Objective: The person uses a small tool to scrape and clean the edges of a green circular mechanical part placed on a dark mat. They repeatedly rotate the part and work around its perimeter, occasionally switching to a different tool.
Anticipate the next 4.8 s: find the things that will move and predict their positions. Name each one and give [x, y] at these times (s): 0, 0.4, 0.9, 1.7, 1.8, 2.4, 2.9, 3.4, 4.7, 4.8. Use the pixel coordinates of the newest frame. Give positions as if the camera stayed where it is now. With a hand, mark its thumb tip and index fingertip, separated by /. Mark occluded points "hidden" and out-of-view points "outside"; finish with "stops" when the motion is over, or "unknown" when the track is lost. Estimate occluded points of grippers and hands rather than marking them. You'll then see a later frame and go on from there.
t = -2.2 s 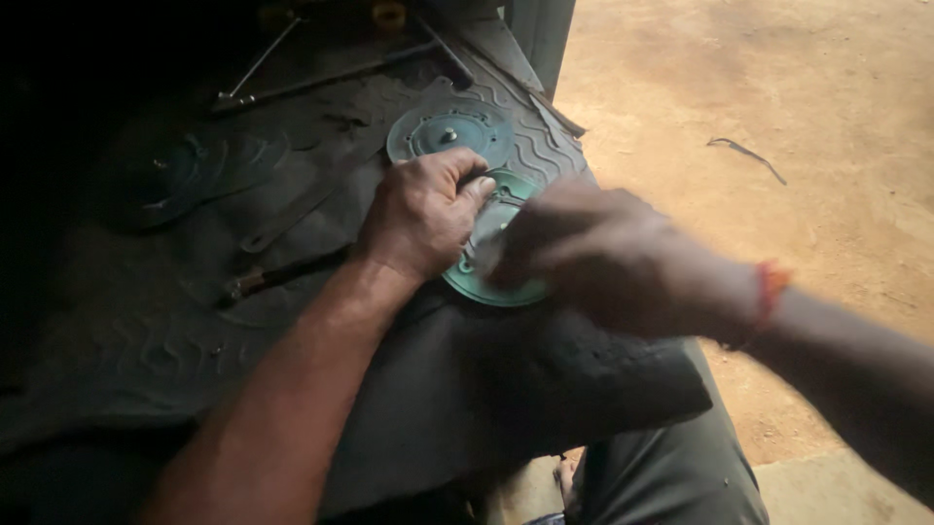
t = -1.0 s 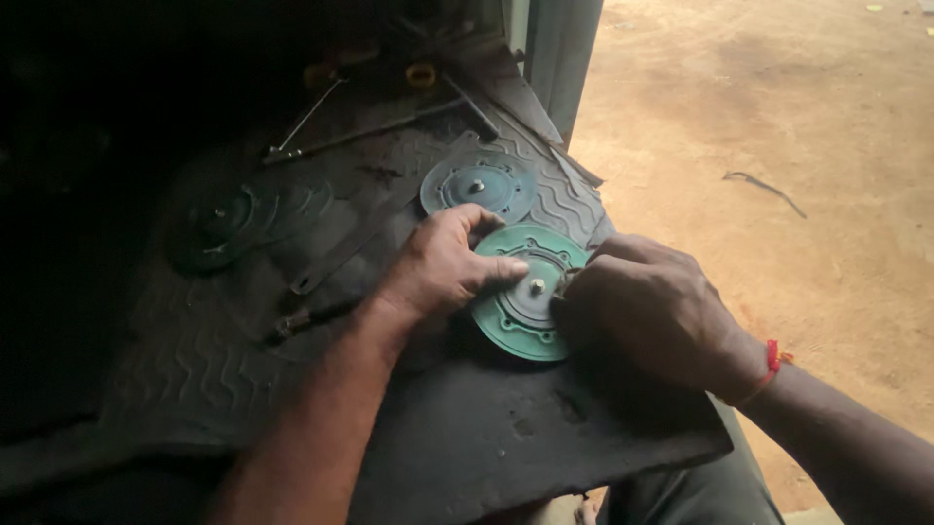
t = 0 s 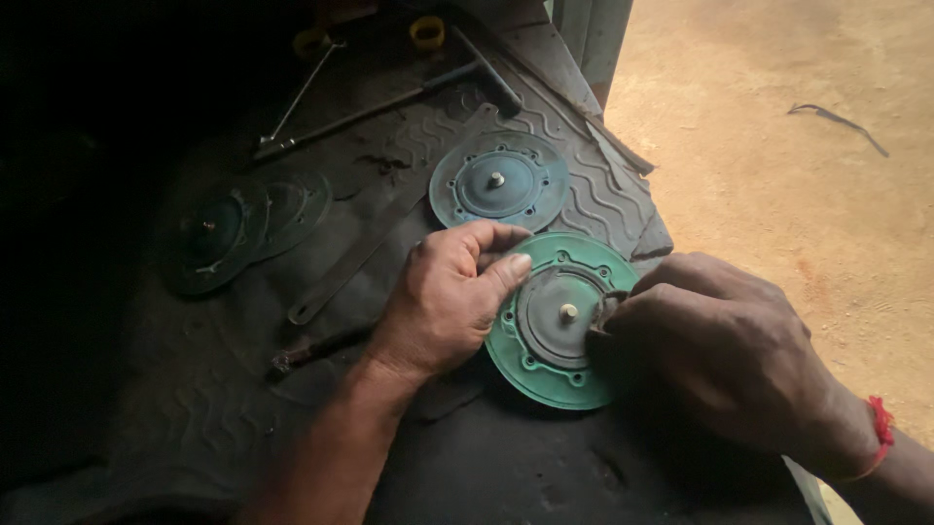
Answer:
folded dark sandpaper piece: [606, 312] [607, 312] [610, 314] [606, 315] [607, 315] [606, 315] [608, 316] [606, 316] [560, 257] [556, 253]
left hand: [525, 258]/[531, 239] [542, 272]/[514, 221] [521, 276]/[524, 225] [535, 254]/[524, 227] [530, 246]/[524, 223] [533, 262]/[523, 228] [509, 274]/[509, 219] [538, 256]/[519, 216] [538, 289]/[521, 210] [533, 294]/[516, 214]
right hand: [637, 333]/[617, 321] [641, 342]/[620, 325] [642, 335]/[619, 322] [642, 340]/[621, 324] [629, 338]/[611, 320] [638, 336]/[616, 323] [642, 337]/[619, 325] [643, 329]/[619, 328] [572, 288]/[534, 279] [587, 300]/[568, 283]

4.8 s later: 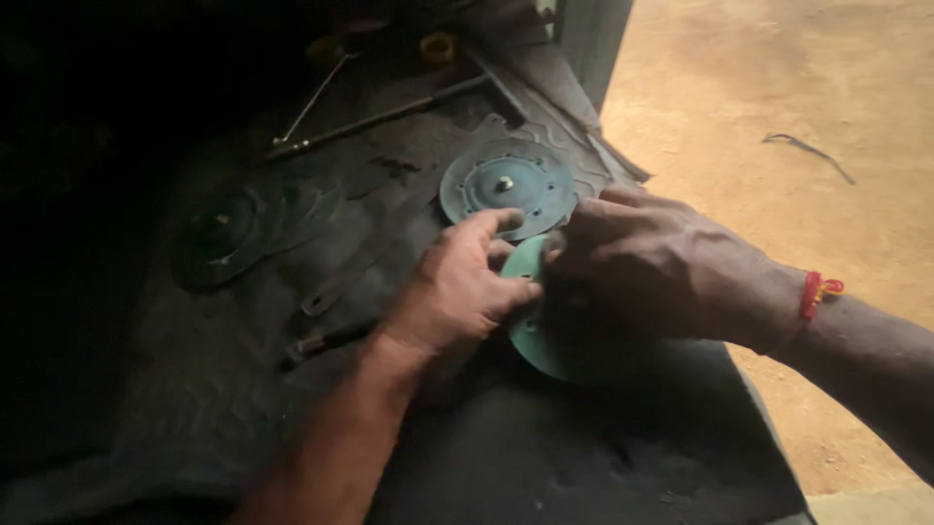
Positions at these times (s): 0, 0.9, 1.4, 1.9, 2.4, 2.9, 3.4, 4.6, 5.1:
green circular disc: [575, 306] [568, 310] [557, 313] stops
left hand: [530, 290]/[513, 217] [525, 283]/[507, 197] [516, 262]/[507, 203] [530, 271]/[511, 204] [513, 241]/[505, 214] [520, 260]/[502, 215] [535, 258]/[493, 219] [522, 260]/[520, 232] [523, 243]/[510, 235]
right hand: [581, 295]/[563, 278] [579, 292]/[543, 265] [735, 297]/[702, 295] [648, 387]/[615, 373] [657, 389]/[617, 371] [654, 385]/[619, 372] [656, 387]/[618, 370] [650, 380]/[617, 369] [648, 390]/[615, 377]

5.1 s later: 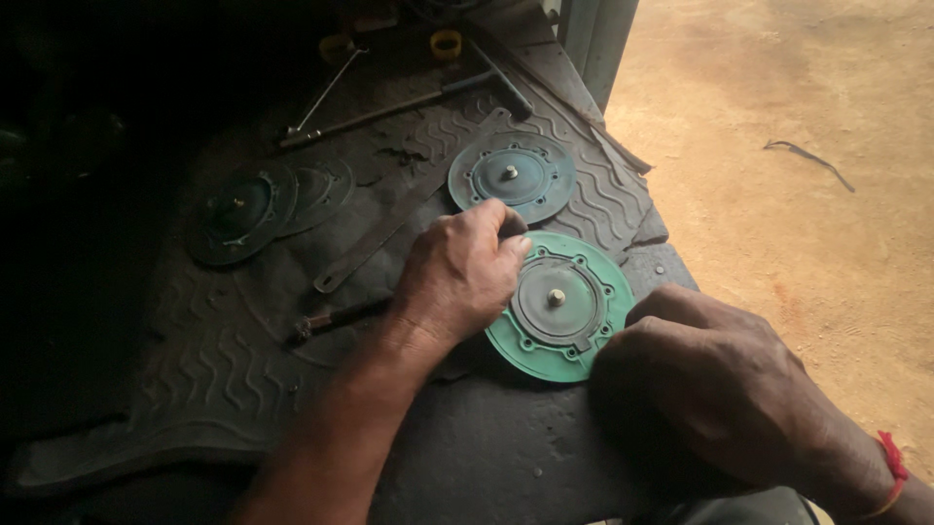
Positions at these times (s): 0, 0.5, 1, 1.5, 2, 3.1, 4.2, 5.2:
left hand: [526, 235]/[514, 228] [543, 258]/[542, 244] [546, 258]/[545, 248] [551, 241]/[536, 237] [572, 297]/[564, 276] [553, 362]/[534, 242] [543, 359]/[504, 181] [546, 366]/[500, 177]
right hand: [642, 379]/[611, 365] [642, 374]/[609, 363] [642, 388]/[609, 363] [637, 385]/[608, 368] [642, 392]/[616, 375] [587, 296]/[554, 277] [580, 367]/[553, 350] [518, 303]/[524, 282]

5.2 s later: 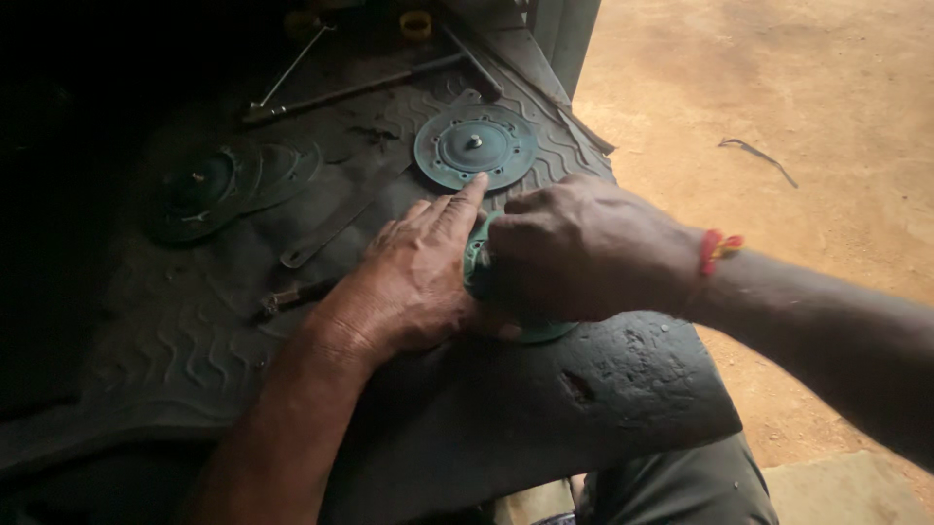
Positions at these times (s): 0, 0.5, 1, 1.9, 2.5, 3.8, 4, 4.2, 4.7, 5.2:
folded dark sandpaper piece: hidden hidden [537, 262] [520, 235] [502, 264] hidden hidden hidden hidden [563, 277]
left hand: [520, 342]/[476, 163] [507, 321]/[473, 165] [522, 339]/[476, 168] [523, 336]/[478, 168] [505, 313]/[482, 164] [518, 336]/[504, 222] [519, 333]/[504, 231] [521, 330]/[493, 227] [523, 330]/[496, 194] [525, 328]/[508, 220]
right hand: [493, 283]/[499, 264] [502, 321]/[498, 273] [577, 273]/[541, 275] [540, 268]/[512, 240] [520, 305]/[489, 287] [505, 300]/[484, 278] [499, 303]/[487, 251] [496, 298]/[498, 240] [532, 265]/[510, 244] [585, 296]/[559, 280]

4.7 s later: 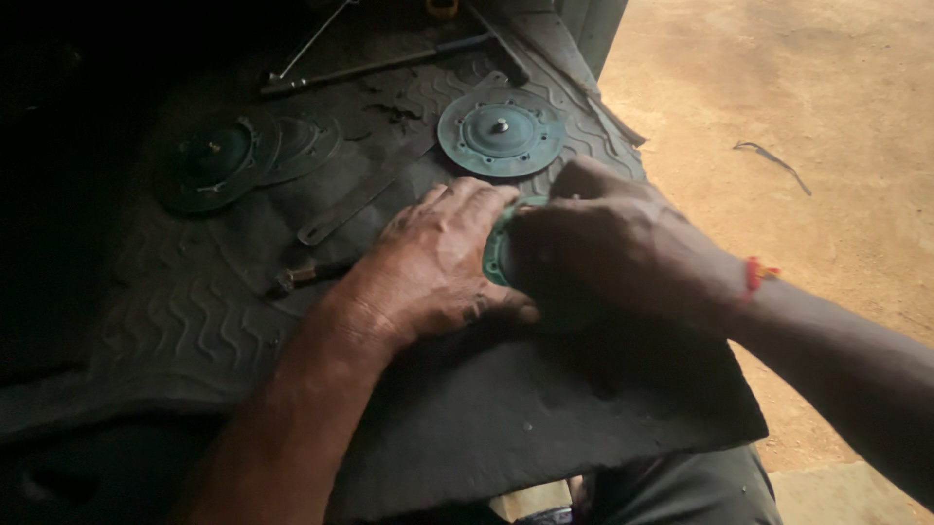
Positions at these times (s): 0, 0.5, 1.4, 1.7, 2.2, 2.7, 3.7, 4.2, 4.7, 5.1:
green circular disc: [546, 262] [558, 263] [572, 266] [572, 266] [589, 261] [642, 262] [650, 278] [658, 282] [639, 281] [633, 276]
folded dark sandpaper piece: hidden [579, 269] [642, 267] [421, 161] [513, 263] [591, 215] [469, 262] [526, 268] [467, 255] [519, 232]
left hand: [537, 321]/[515, 181] [539, 319]/[525, 209] [584, 301]/[598, 277] [360, 167]/[376, 101] [523, 301]/[519, 242] [584, 221]/[601, 201] [426, 274]/[476, 241] [503, 279]/[542, 231] [456, 275]/[476, 217] [505, 251]/[525, 204]
right hand: [548, 255]/[527, 233] [601, 290]/[574, 273] [719, 224]/[699, 182] [667, 317]/[653, 268] [605, 357]/[598, 278] [620, 365]/[611, 285] [630, 355]/[616, 283] [623, 344]/[610, 288] [579, 284]/[591, 266] [591, 279]/[600, 261]

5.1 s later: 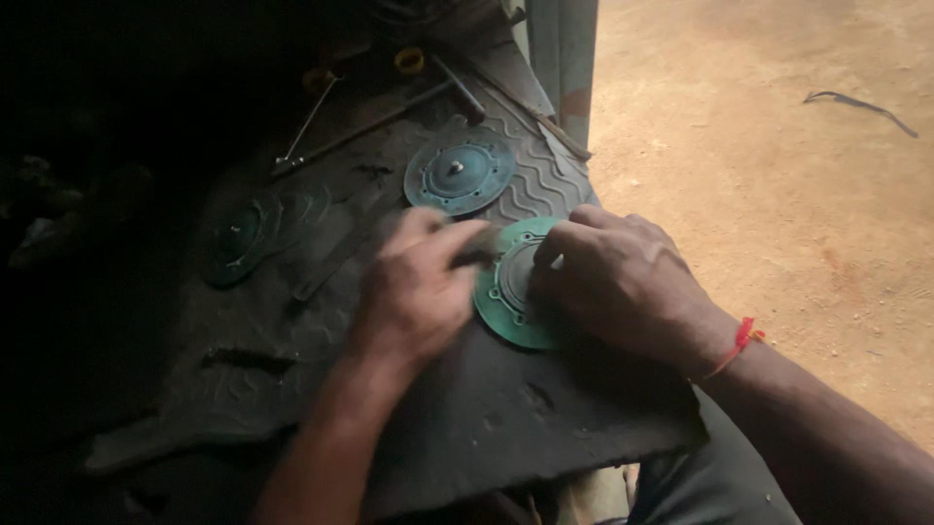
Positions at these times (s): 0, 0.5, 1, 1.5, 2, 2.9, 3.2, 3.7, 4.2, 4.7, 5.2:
green circular disc: [537, 283] [541, 271] [544, 271] [548, 272] [551, 268] [547, 273] [534, 271] [520, 270] [513, 268] stops
folded dark sandpaper piece: [476, 246] [477, 286] [490, 295] [489, 306] [502, 289] [411, 297] [429, 285] [482, 252] [478, 242] [454, 247] [451, 264]
left hand: [465, 266]/[479, 220] [477, 306]/[473, 270] [480, 314]/[481, 276] [478, 321]/[482, 290] [490, 310]/[492, 290] [421, 307]/[412, 280] [436, 295]/[426, 270] [490, 261]/[478, 245] [469, 252]/[464, 244] [453, 260]/[438, 255] [440, 268]/[431, 273]
right hand: [549, 281]/[557, 263] [539, 283]/[563, 264] [549, 274]/[571, 259] [546, 274]/[571, 258] [550, 265]/[574, 255] [562, 284]/[567, 248] [557, 315]/[556, 247] [544, 314]/[549, 245] [537, 310]/[541, 244] stops

